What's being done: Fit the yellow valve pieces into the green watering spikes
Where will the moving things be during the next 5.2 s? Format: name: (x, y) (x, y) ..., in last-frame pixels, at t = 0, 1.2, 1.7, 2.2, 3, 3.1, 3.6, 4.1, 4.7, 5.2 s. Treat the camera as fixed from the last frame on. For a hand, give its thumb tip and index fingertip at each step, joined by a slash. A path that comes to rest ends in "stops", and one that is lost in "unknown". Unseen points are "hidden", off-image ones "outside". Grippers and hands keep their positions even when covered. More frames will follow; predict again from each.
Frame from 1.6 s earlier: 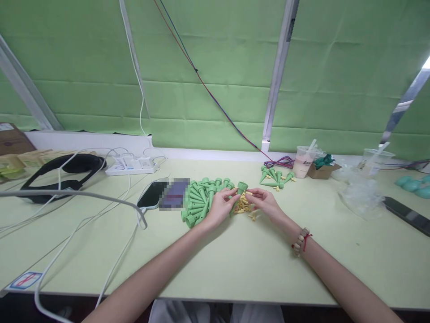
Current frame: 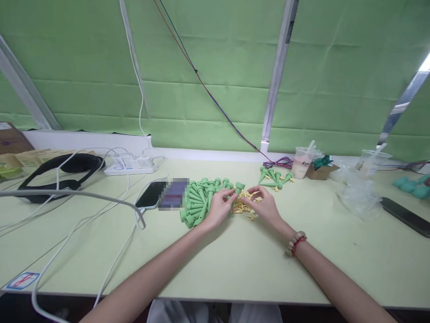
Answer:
green watering spike: (239, 189) (213, 221) stops
green watering spike: hidden hidden hidden (270, 188) (257, 202) (258, 202) (241, 197) (247, 202) (241, 192) (235, 194)
left hand: (238, 194)/(240, 191) (219, 193)/(220, 190) (245, 208)/(249, 205) (256, 228)/(259, 228) (249, 208)/(252, 204) (250, 208)/(256, 211) (246, 204)/(242, 200) (251, 204)/(253, 210) (245, 200)/(241, 194) (244, 195)/(241, 195)
right hand: (243, 196)/(247, 193) (259, 193)/(255, 187) (270, 193)/(274, 183) (269, 194)/(270, 187) (249, 197)/(250, 202) (250, 197)/(250, 197) (250, 196)/(256, 207) (254, 196)/(261, 212) (248, 191)/(247, 195) (244, 194)/(242, 196)

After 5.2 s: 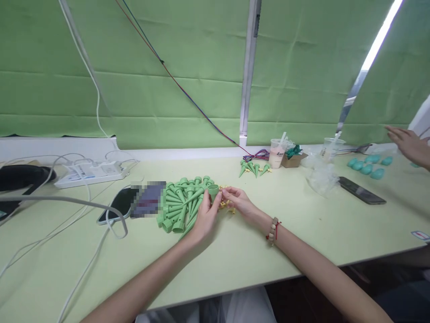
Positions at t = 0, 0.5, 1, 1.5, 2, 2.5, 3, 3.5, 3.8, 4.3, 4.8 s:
green watering spike: (213, 193) (213, 193) (214, 192) (216, 194) (218, 196) (223, 197) (224, 208) (222, 208) (222, 209) (221, 214) (210, 192)
yellow valve piece: (221, 189) (221, 194) (222, 192) (223, 194) (225, 197) (230, 198) hidden hidden hidden hidden (220, 191)
left hand: (221, 193)/(220, 193) (221, 192)/(214, 204) (221, 192)/(216, 202) (220, 196)/(220, 200) (219, 199)/(219, 202) (225, 203)/(221, 212) (228, 200)/(228, 212) (227, 197)/(224, 214) (229, 198)/(224, 218) (228, 197)/(226, 219) (217, 192)/(206, 207)
right hand: (222, 191)/(221, 194) (220, 196)/(222, 202) (223, 191)/(222, 203) (223, 194)/(227, 206) (222, 200)/(229, 210) (228, 189)/(235, 203) (229, 194)/(234, 209) (229, 194)/(237, 209) (230, 194)/(236, 211) (229, 196)/(238, 212) (220, 194)/(220, 194)

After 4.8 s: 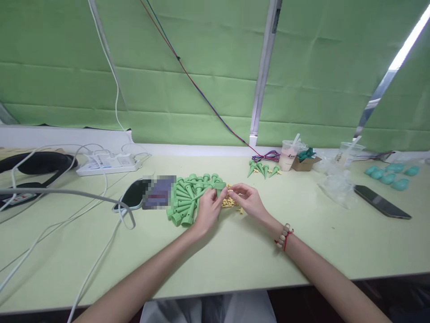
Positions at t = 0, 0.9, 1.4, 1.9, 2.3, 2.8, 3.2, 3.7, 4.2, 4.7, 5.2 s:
green watering spike: (219, 189) (221, 189) (220, 192) (220, 191) (221, 192) (220, 191) (221, 192) (220, 192) (221, 192) (217, 200) (218, 203)
yellow valve piece: (229, 189) (229, 191) (230, 193) (231, 193) (231, 195) (231, 189) (229, 193) (230, 192) (231, 191) (233, 192) (240, 188)
left hand: (226, 189)/(214, 204) (227, 191)/(215, 203) (227, 191)/(215, 204) (227, 191)/(215, 204) (227, 193)/(216, 206) (226, 192)/(215, 205) (227, 192)/(216, 206) (228, 192)/(216, 205) (227, 191)/(215, 205) (223, 187)/(221, 201) (221, 186)/(222, 199)
right hand: (229, 192)/(229, 192) (229, 193)/(227, 193) (230, 196)/(230, 198) (228, 196)/(226, 193) (230, 198)/(230, 197) (233, 192)/(230, 190) (230, 197)/(227, 195) (230, 197)/(227, 194) (230, 196)/(227, 193) (235, 193)/(234, 192) (240, 186)/(237, 188)

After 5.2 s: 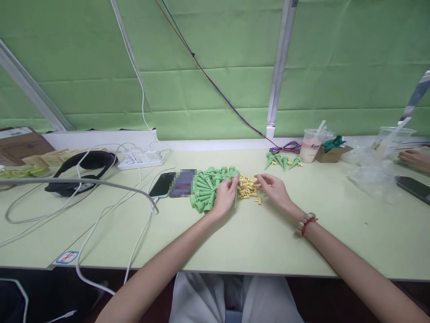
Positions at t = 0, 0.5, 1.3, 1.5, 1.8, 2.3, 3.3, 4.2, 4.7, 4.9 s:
green watering spike: (236, 192) (239, 188) (241, 180) (244, 182) (245, 195) (238, 185) (245, 184) (241, 189) (246, 188) (246, 189)
yellow valve piece: (257, 179) (245, 187) (250, 190) (252, 191) (253, 192) hidden hidden hidden hidden hidden
left hand: (238, 175)/(240, 189) (243, 179)/(235, 193) (245, 182)/(233, 194) (247, 184)/(235, 195) (249, 186)/(239, 201) (243, 182)/(235, 196) (250, 187)/(238, 198) (249, 185)/(237, 200) (253, 193)/(235, 199) (253, 192)/(236, 200)
right hand: (257, 176)/(254, 178) (244, 189)/(244, 188) (248, 183)/(246, 190) (248, 186)/(248, 192) (246, 193)/(257, 195) (245, 183)/(243, 187) (250, 191)/(253, 192) (248, 189)/(247, 195) (250, 193)/(253, 195) (248, 194)/(253, 194)

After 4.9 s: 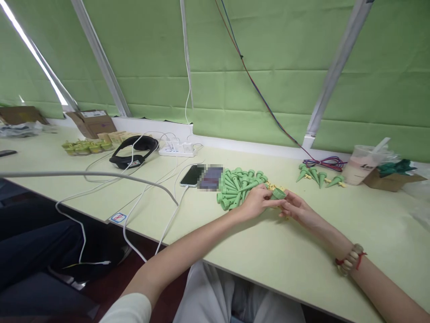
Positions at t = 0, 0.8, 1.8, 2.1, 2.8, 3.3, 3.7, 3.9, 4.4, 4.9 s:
green watering spike: (277, 195) (270, 188) (271, 193) (271, 193) (279, 196) (274, 196) (275, 197) (273, 197) (270, 194) (270, 193)
yellow valve piece: hidden hidden hidden hidden (286, 207) hidden hidden hidden hidden (278, 204)
left hand: (285, 200)/(264, 204) (276, 189)/(262, 200) (279, 192)/(266, 207) (281, 194)/(263, 204) (287, 200)/(266, 206) (282, 201)/(263, 208) (286, 196)/(286, 196) (287, 196)/(283, 198) (283, 188)/(284, 194) (284, 191)/(282, 188)
right hand: (280, 201)/(283, 202) (276, 192)/(272, 196) (274, 203)/(273, 206) (278, 196)/(272, 209) (282, 203)/(283, 207) (278, 209)/(278, 211) (276, 209)/(273, 212) (273, 210)/(272, 210) (278, 196)/(271, 203) (273, 205)/(282, 209)

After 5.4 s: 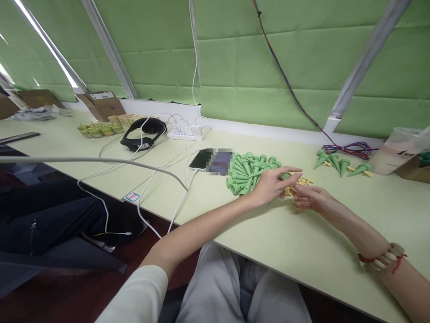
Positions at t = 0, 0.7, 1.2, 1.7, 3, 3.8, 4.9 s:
green watering spike: (285, 178) (279, 190) (287, 178) (280, 191) (276, 187) (279, 176) (279, 174)
left hand: (301, 176)/(304, 172) (294, 168)/(296, 172) (300, 177)/(297, 182) (296, 168)/(296, 181) (291, 166)/(289, 177) (294, 166)/(287, 181) (292, 162)/(287, 175)
right hand: (293, 185)/(291, 196) (292, 187)/(288, 189) (290, 190)/(287, 194) (289, 187)/(296, 190) (288, 181)/(289, 185) (293, 177)/(287, 187) (287, 182)/(286, 188)

